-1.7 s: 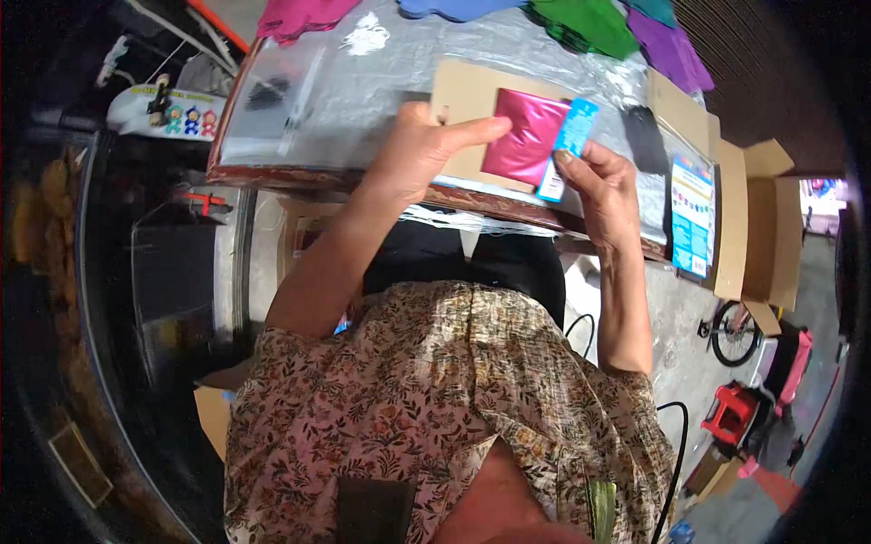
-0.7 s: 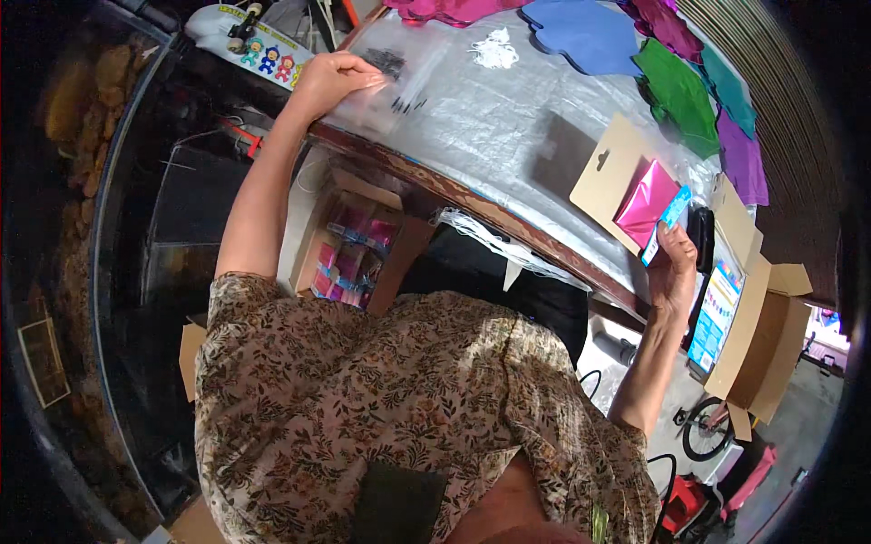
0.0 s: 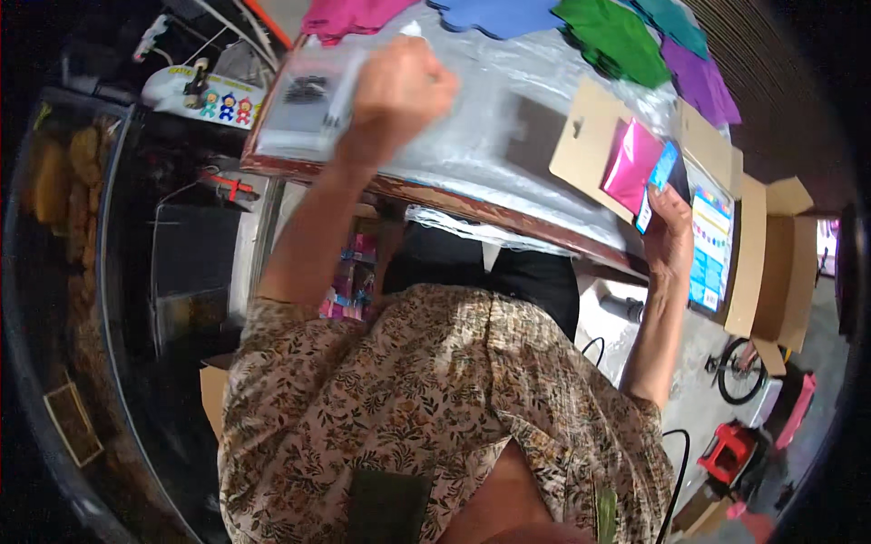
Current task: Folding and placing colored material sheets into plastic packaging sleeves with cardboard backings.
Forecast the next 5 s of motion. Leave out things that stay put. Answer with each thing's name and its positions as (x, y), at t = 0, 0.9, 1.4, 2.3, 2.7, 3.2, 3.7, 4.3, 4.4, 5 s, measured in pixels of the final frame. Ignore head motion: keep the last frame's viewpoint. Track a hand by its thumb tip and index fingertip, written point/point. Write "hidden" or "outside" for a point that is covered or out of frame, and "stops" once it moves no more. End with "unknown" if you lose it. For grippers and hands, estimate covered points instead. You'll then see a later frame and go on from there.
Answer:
cardboard backing with folded pink sheet: (619, 155) (579, 177) (578, 178) (557, 151) (546, 150) (550, 114) (594, 132) (559, 94) (557, 94) (547, 85)
clear plastic sleeve: (415, 88) (484, 126) (487, 128) (482, 125) (494, 127) (511, 101) (577, 111) (526, 67) (517, 68) (534, 63)
left hand: (436, 66)/(427, 65) (516, 151)/(501, 132) (510, 143)/(500, 134) (521, 149)/(507, 147) (526, 154)/(515, 155) (545, 176)/(518, 162) (601, 233)/(574, 80) (546, 131)/(551, 120) (537, 122)/(551, 118) (553, 145)/(562, 121)
right hand: (654, 193)/(647, 179) (620, 187)/(615, 184) (619, 181)/(615, 180) (597, 166)/(596, 169) (580, 159)/(580, 165) (589, 134)/(586, 132) (615, 162)/(597, 143) (597, 142)/(588, 133) (593, 143)/(586, 133) (607, 131)/(603, 118)

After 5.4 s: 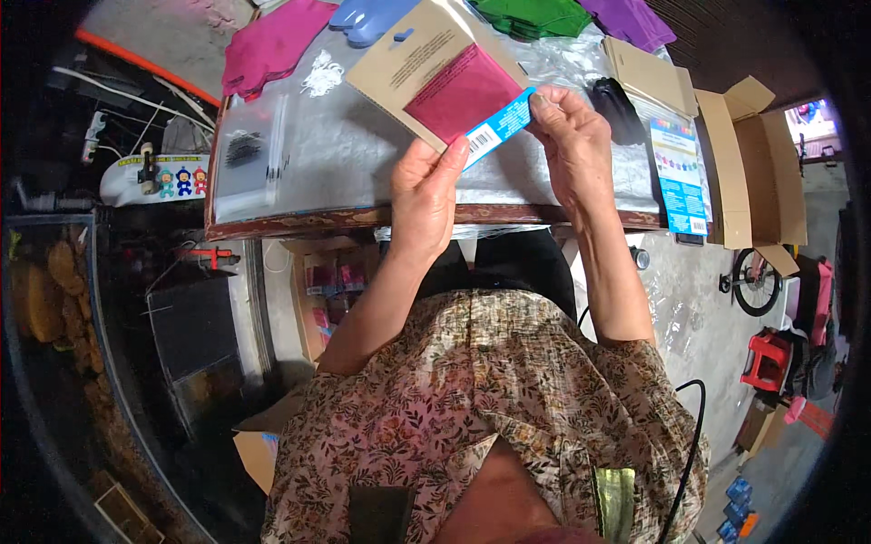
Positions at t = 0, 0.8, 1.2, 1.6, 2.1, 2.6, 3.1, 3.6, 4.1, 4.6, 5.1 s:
cardboard backing with folded pink sheet: (444, 82) (450, 86) (457, 82) (457, 79) (465, 73) (461, 67) (482, 87) (501, 103) (508, 108) (494, 123) (496, 127)
clear plastic sleeve: (429, 68) (442, 78) (453, 79) (454, 76) (465, 73) (461, 67) (482, 87) (501, 103) (508, 108) (494, 123) (496, 127)
left hand: (460, 142)/(465, 115) (460, 149)/(467, 135) (466, 145)/(480, 142) (455, 144)/(475, 149) (472, 148)/(488, 150) (477, 154)/(488, 153) (392, 91)/(406, 98) (433, 116)/(415, 59) (443, 151)/(421, 65) (423, 116)/(412, 67) (408, 100)/(416, 98)
right hand: (536, 99)/(527, 93) (539, 103)/(540, 107) (552, 102)/(549, 106) (512, 120)/(512, 118) (522, 119)/(523, 115) (518, 134)/(512, 131) (550, 137)/(541, 134) (575, 136)/(566, 136) (579, 135)/(573, 138) (569, 139)/(562, 134) (569, 136)/(564, 131)

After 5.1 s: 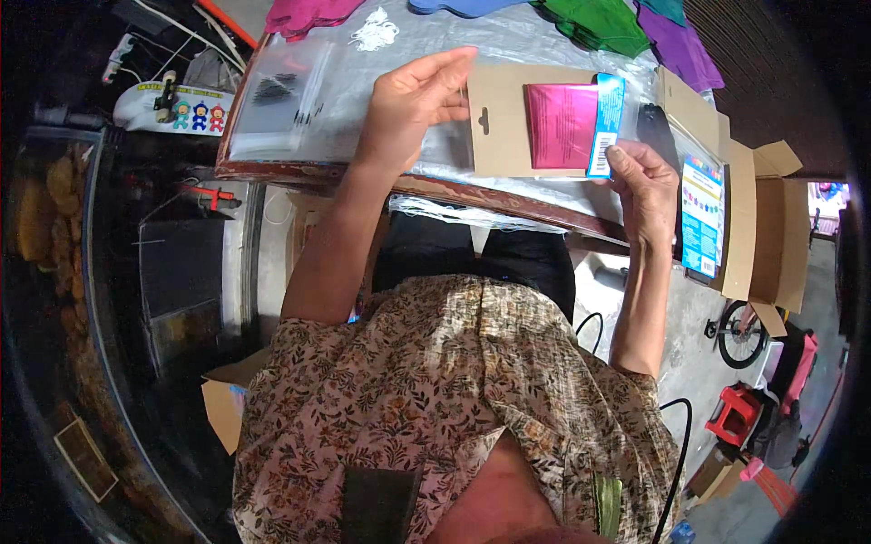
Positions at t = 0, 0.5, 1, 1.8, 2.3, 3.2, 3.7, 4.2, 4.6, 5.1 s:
cardboard backing with folded pink sheet: (547, 122) (563, 111) (557, 112) (548, 120) (542, 119) (553, 112) (546, 99) (548, 102) (549, 117) (548, 118)
clear plastic sleeve: (547, 122) (563, 111) (557, 112) (548, 120) (542, 119) (553, 112) (546, 99) (548, 102) (549, 117) (548, 118)
left hand: (468, 74)/(474, 75) (484, 117)/(487, 107) (492, 131)/(487, 55) (473, 80)/(480, 71) (470, 73)/(484, 72) (534, 51)/(526, 72) (513, 56)/(506, 57) (514, 55)/(516, 59) (518, 48)/(538, 62) (507, 46)/(530, 58)
right hand: (613, 150)/(608, 144) (619, 149)/(612, 144) (616, 150)/(611, 145) (616, 141)/(608, 139) (607, 146)/(600, 144) (601, 78)/(588, 76) (605, 83)/(587, 96) (606, 89)/(589, 95) (599, 129)/(593, 124) (585, 135)/(587, 126)

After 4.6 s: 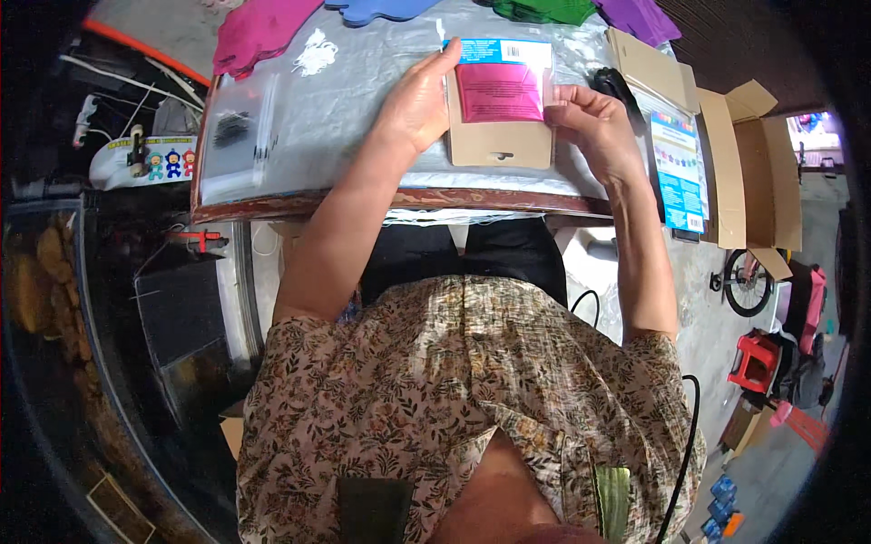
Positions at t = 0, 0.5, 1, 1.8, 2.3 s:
cardboard backing with folded pink sheet: (499, 103) (499, 105) (494, 107) (413, 110) (412, 106)
clear plastic sleeve: (499, 103) (499, 105) (494, 107) (413, 110) (412, 106)
left hand: (453, 42)/(479, 50) (443, 42)/(470, 48) (439, 47)/(467, 51) (480, 107)/(459, 82) (469, 116)/(451, 107)
right hand: (553, 105)/(547, 102) (541, 114)/(542, 105) (525, 125)/(529, 118) (647, 86)/(648, 83) (626, 76)/(622, 68)

